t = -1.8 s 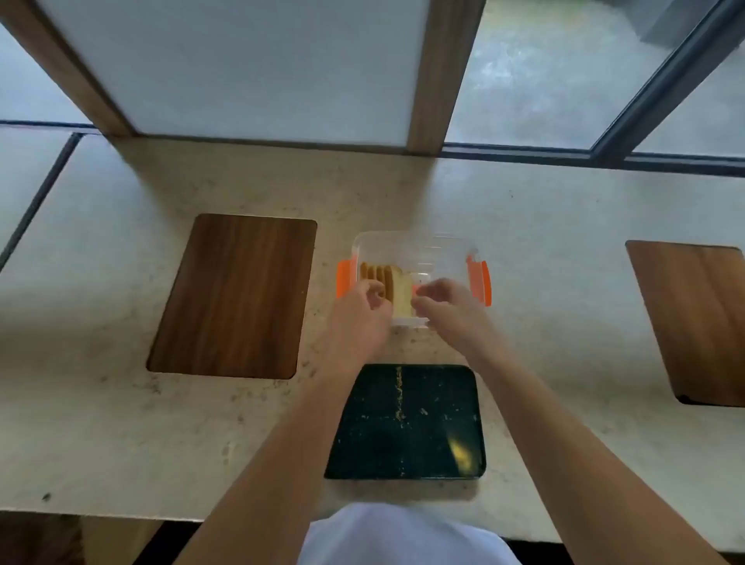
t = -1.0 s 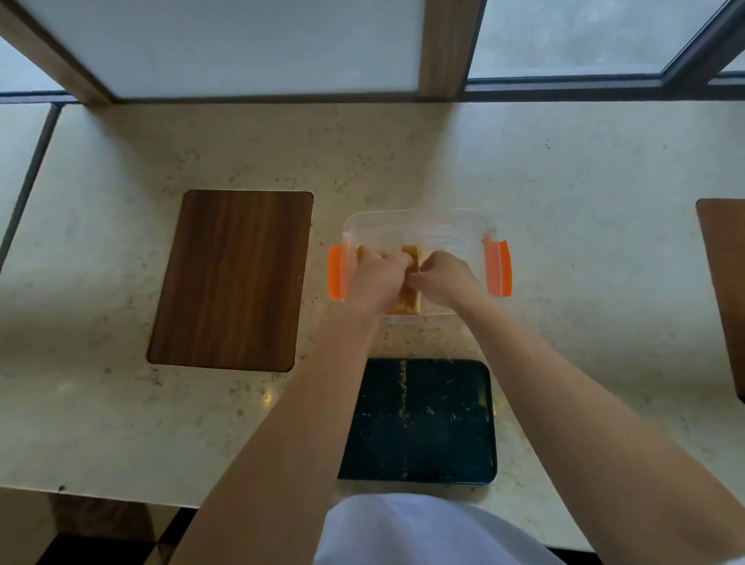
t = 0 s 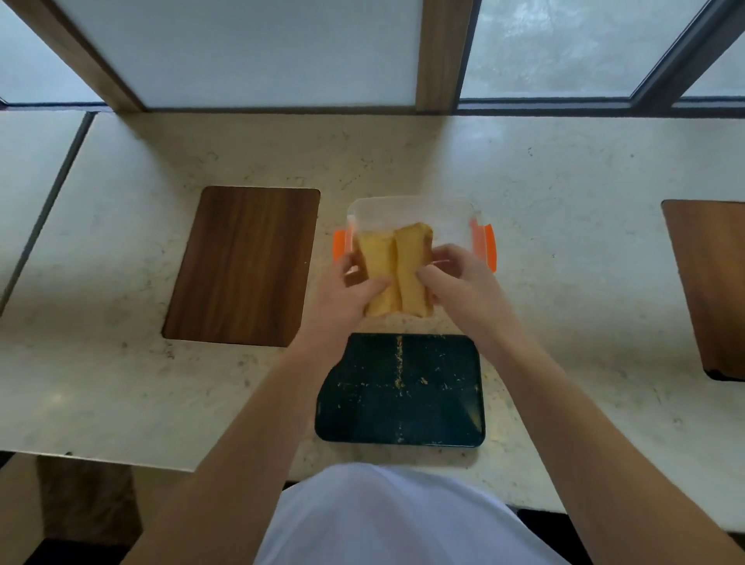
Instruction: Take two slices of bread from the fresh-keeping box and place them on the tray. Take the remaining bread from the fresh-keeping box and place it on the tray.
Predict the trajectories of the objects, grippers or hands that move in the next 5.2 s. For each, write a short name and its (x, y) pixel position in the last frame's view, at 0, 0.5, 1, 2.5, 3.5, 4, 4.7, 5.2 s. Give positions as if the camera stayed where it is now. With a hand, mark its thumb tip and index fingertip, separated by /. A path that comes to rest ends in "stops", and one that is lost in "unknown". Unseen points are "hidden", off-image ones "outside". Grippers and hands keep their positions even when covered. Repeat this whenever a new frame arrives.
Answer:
pale bread slice: (414, 269) (373, 397) (350, 361) stops
pale bread slice: (377, 271) (306, 413) (278, 400) (343, 383) (348, 419) (346, 415) (345, 408) (345, 408)
pale bread slice: (381, 253) (381, 253) (381, 253) (381, 253) (381, 253) (381, 253) (381, 253) (397, 251)
brown bread heel slice: (366, 250) (366, 250) (366, 250) (366, 250) (366, 250) (366, 250) (366, 250) (381, 247)
left hand: (388, 272)/(372, 252) (305, 418)/(292, 394) (278, 407)/(263, 385) (337, 386)/(333, 366) (325, 413)/(323, 408) (321, 409)/(321, 416) (348, 341)/(338, 316) (382, 219)/(381, 234)
right hand: (416, 264)/(414, 256) (383, 405)/(385, 400) (348, 377)/(351, 378) (357, 400)/(356, 394) (383, 420)/(382, 398) (377, 425)/(380, 389) (384, 351)/(385, 345) (384, 241)/(389, 244)

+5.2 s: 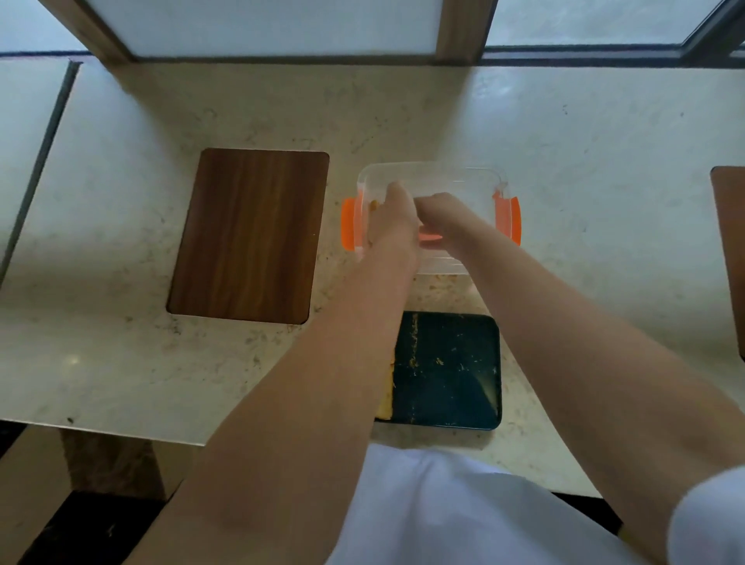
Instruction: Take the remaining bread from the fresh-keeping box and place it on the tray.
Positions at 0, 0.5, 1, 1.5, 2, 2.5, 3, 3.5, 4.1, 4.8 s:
pale bread slice: (415, 231) (439, 227) (470, 221) (445, 400) (452, 378) (456, 350) (460, 345) stops
brown bread heel slice: (395, 226) (418, 221) (445, 215) (417, 386) (386, 380) (382, 383) (380, 383) (396, 379) (442, 390) (478, 394)
left hand: (402, 189)/(399, 205) (416, 202)/(416, 215) (469, 214)/(434, 195) (438, 399)/(410, 364) (400, 384)/(389, 369) (392, 383)/(388, 378) (390, 380)/(383, 375) (408, 382)/(381, 359) (458, 403)/(428, 331) (463, 383)/(469, 371)
right hand: (402, 213)/(407, 216) (416, 203)/(405, 227) (457, 202)/(446, 205) (437, 376)/(423, 373) (472, 378)/(468, 380) (465, 366)/(456, 372) (465, 359)/(458, 366) (457, 383)/(447, 384) (464, 377)/(458, 374) (459, 349)/(457, 334)

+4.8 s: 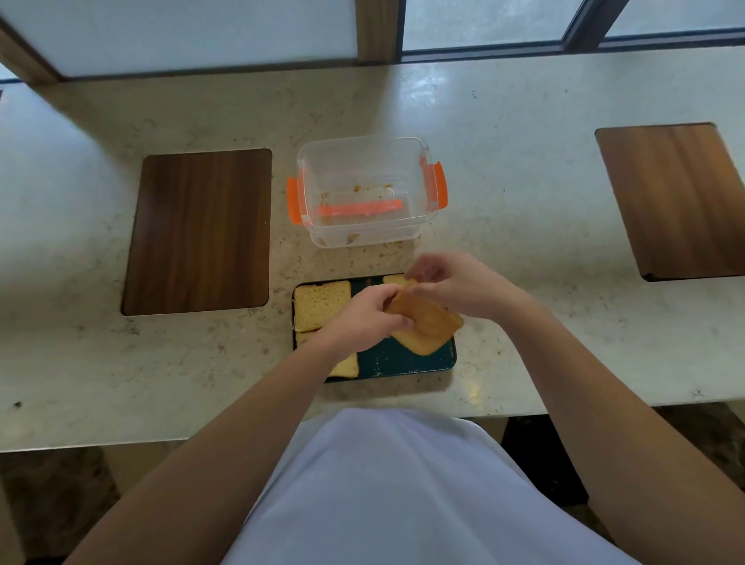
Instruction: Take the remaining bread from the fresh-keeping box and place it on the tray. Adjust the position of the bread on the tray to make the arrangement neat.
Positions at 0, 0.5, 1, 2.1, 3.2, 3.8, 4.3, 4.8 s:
pale bread slice: (322, 305) (322, 305) (322, 305) (322, 305) (324, 304) (327, 305) (339, 303) (338, 303)
brown bread heel slice: (424, 319) (413, 338) (425, 344) (415, 342) stops
left hand: (412, 318)/(416, 306) (403, 339)/(403, 330) (406, 347)/(383, 327) (294, 320)/(296, 318) (305, 308)/(306, 314) (315, 311)/(306, 297) (321, 300)/(316, 296) (298, 336)/(297, 338)
right hand: (403, 284)/(401, 275) (443, 330)/(443, 328) (451, 332)/(449, 332) (374, 317)/(378, 303) (345, 318)/(356, 302) (357, 307)/(357, 308) (372, 310)/(371, 305) (354, 345)/(356, 343)

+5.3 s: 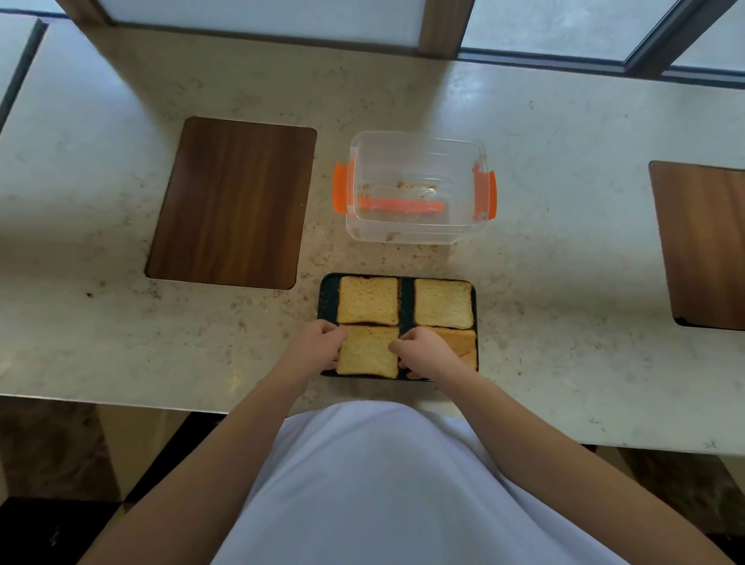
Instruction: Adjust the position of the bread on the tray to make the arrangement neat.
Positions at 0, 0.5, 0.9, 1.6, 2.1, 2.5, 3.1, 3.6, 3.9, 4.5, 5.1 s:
brown bread heel slice: (453, 348) (453, 348) (453, 348) (453, 348) (453, 348) (453, 348) (453, 348) (453, 348) (453, 348) (447, 354) (429, 354)
left hand: (341, 330)/(344, 335) (347, 297)/(345, 299) (346, 293)/(345, 299) (341, 298)/(336, 302) (342, 297)/(338, 301) (340, 293)/(334, 287) (435, 309)/(416, 299) (424, 306)/(406, 302) (419, 308)/(405, 301) (431, 357)/(413, 335) (399, 347)/(397, 342)
right hand: (393, 345)/(400, 350) (396, 316)/(405, 298) (392, 320)/(392, 310) (382, 320)/(389, 304) (379, 318)/(388, 304) (389, 316)/(397, 303) (458, 318)/(467, 317) (448, 314)/(449, 325) (459, 315)/(463, 313) (466, 345)/(473, 336) (450, 342)/(450, 339)

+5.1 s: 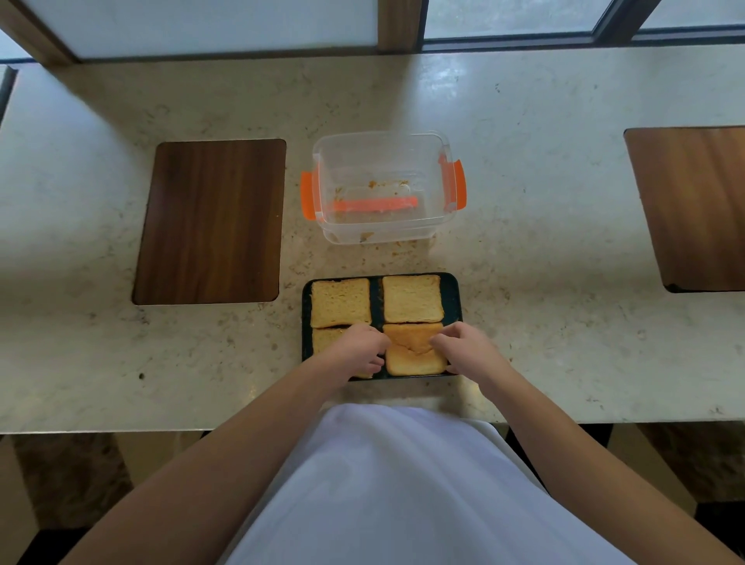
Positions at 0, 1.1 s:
left hand: (383, 346)/(383, 341) (401, 308)/(397, 302)
right hand: (433, 335)/(435, 332) (432, 310)/(440, 304)

